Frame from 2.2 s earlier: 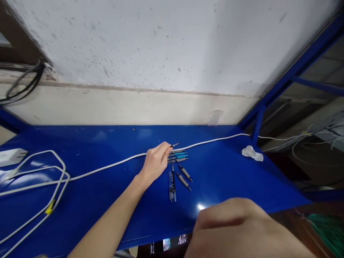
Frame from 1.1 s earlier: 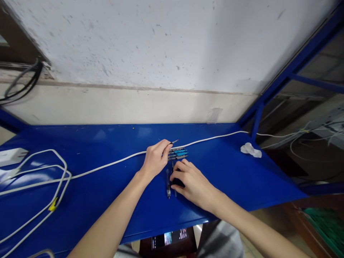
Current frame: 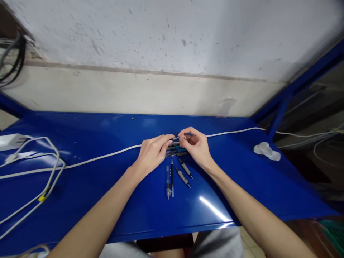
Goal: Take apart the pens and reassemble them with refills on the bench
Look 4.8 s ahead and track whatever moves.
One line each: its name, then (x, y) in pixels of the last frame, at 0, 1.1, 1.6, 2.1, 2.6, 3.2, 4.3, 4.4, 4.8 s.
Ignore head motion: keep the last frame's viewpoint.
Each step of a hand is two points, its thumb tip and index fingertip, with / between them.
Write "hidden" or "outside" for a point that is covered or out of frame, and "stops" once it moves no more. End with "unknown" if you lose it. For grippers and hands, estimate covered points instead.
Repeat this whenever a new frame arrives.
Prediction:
clear pen barrel with black refill: (173, 140) (171, 141) (172, 140) (173, 140) (174, 140) (172, 144) (170, 140) (171, 140) (165, 146)
grey pen grip section: (185, 168) (185, 168) (185, 168) (185, 168) (185, 168) (183, 162) (178, 136) (178, 135) (169, 144)
right hand: (178, 139)/(180, 137) (180, 138)/(183, 136) (179, 139)/(182, 138) (173, 142)/(178, 141) (185, 136)/(184, 145) (188, 165)/(189, 166) (182, 130)/(180, 133) (182, 131)/(179, 132) (171, 145)/(167, 144)

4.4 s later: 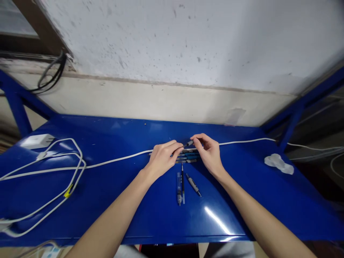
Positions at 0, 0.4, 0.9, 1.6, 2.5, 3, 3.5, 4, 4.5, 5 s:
clear pen barrel with black refill: (182, 147) (177, 152) (182, 149) (182, 145) (180, 144) (180, 145) (181, 145) (173, 137) (177, 141) (177, 141)
grey pen grip section: (190, 143) (182, 151) (189, 151) (190, 145) (189, 145) (189, 145) (189, 146) (182, 131) (187, 136) (188, 137)
left hand: (181, 147)/(184, 147) (176, 151)/(183, 147) (181, 158)/(193, 137) (180, 147)/(182, 148) (180, 145)/(179, 145) (180, 146)/(178, 146) (181, 147)/(179, 147) (172, 139)/(172, 143) (176, 143)/(176, 147) (177, 143)/(175, 147)
right hand: (194, 139)/(190, 139) (183, 152)/(179, 151) (180, 151)/(179, 150) (187, 145)/(185, 144) (188, 144)/(187, 141) (186, 145)/(186, 144) (189, 142)/(192, 150) (188, 145)/(195, 153) (180, 167)/(180, 167) (180, 167)/(177, 169)

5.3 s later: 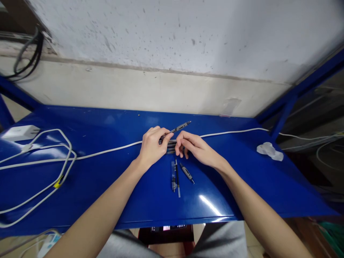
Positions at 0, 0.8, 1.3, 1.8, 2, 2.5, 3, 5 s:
clear pen barrel with black refill: (171, 132) (172, 132) (172, 132) (172, 132) (173, 132) (174, 148) (177, 155) (170, 156)
grey pen grip section: (182, 126) (182, 126) (182, 127) (182, 126) (183, 127) (188, 147) (186, 154) (187, 153)
left hand: (171, 133)/(171, 137) (172, 134)/(171, 137) (172, 134)/(171, 138) (172, 134)/(171, 138) (172, 135)/(171, 138) (178, 148)/(174, 152) (176, 157)/(172, 157) unknown
right hand: (179, 140)/(178, 148) (178, 143)/(178, 149) (192, 142)/(202, 141) (204, 142)/(214, 139) (205, 142)/(215, 138) (205, 134)/(210, 126) (203, 132)/(208, 108) (198, 143)/(185, 136)

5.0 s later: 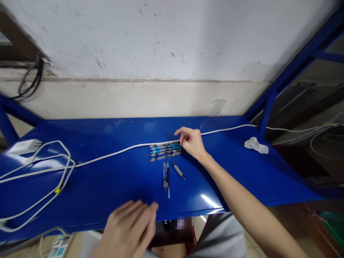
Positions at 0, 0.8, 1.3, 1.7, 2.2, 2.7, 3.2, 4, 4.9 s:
clear pen barrel with clicker: (165, 176) (159, 164) (159, 127) (161, 131) (162, 131) (163, 131) (162, 130) (161, 131) (160, 137)
black ink refill: (168, 180) (168, 180) (168, 180) (168, 180) (168, 180) (168, 179) (169, 179) (168, 182) (164, 130)
right hand: (186, 143)/(174, 137) (181, 149)/(169, 149) (181, 146)/(170, 147) (162, 172)/(160, 153) (161, 203)/(161, 161) (164, 204)/(161, 158) (167, 201)/(158, 160) (164, 198)/(158, 164) (158, 153)/(161, 127)

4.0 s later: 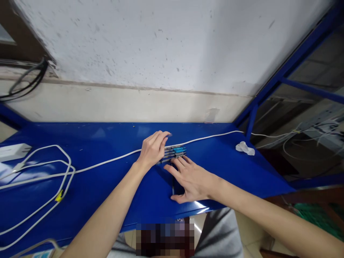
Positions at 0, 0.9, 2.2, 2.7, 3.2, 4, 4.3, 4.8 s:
clear pen barrel with clicker: (168, 135) (167, 141) (170, 143) (167, 140) (164, 138) (167, 142) (169, 143) (170, 144)
black ink refill: (173, 183) (169, 134) (173, 143) (170, 140) (167, 137) (170, 141) (172, 143) (172, 143)
small pen spring: hidden (171, 169) (171, 169) (171, 169) (170, 168) (168, 166) (175, 142) (174, 142)
left hand: (165, 139)/(171, 135) (175, 140)/(169, 140) (169, 142)/(170, 143) (171, 145)/(171, 148) (161, 139)/(166, 138) (164, 142)/(169, 144) (166, 143)/(170, 146) (167, 144)/(171, 147)
right hand: (172, 198)/(164, 167) (165, 155)/(169, 131) (177, 139)/(176, 142) (174, 141)/(177, 154) (168, 171)/(166, 168) (168, 166)/(169, 167) (176, 141)/(176, 142) (175, 142)/(174, 143)

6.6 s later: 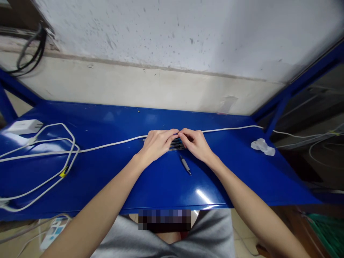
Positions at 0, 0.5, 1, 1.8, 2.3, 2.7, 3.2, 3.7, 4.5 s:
grey pen grip section: (185, 165) (186, 165) (193, 145) (184, 130) (184, 131) (182, 131) (181, 137) (183, 135) (187, 131)
clear pen barrel with clicker: hidden hidden (175, 136) (176, 133) (176, 133) (175, 133) (175, 141) (160, 134) (175, 133)
left hand: (175, 134)/(178, 134) (174, 134)/(175, 139) (174, 137)/(176, 140) (175, 134)/(178, 134) (175, 134)/(177, 134) (175, 135)/(178, 133) (174, 140)/(187, 125) (179, 141)/(193, 123) (178, 136)/(177, 136)
right hand: (180, 134)/(181, 143) (182, 162)/(195, 163) (188, 147)/(192, 146) (187, 130)/(185, 129) (186, 131)/(185, 129) (183, 133)/(182, 129) (178, 139)/(176, 138) (182, 133)/(182, 143) (180, 132)/(181, 133)

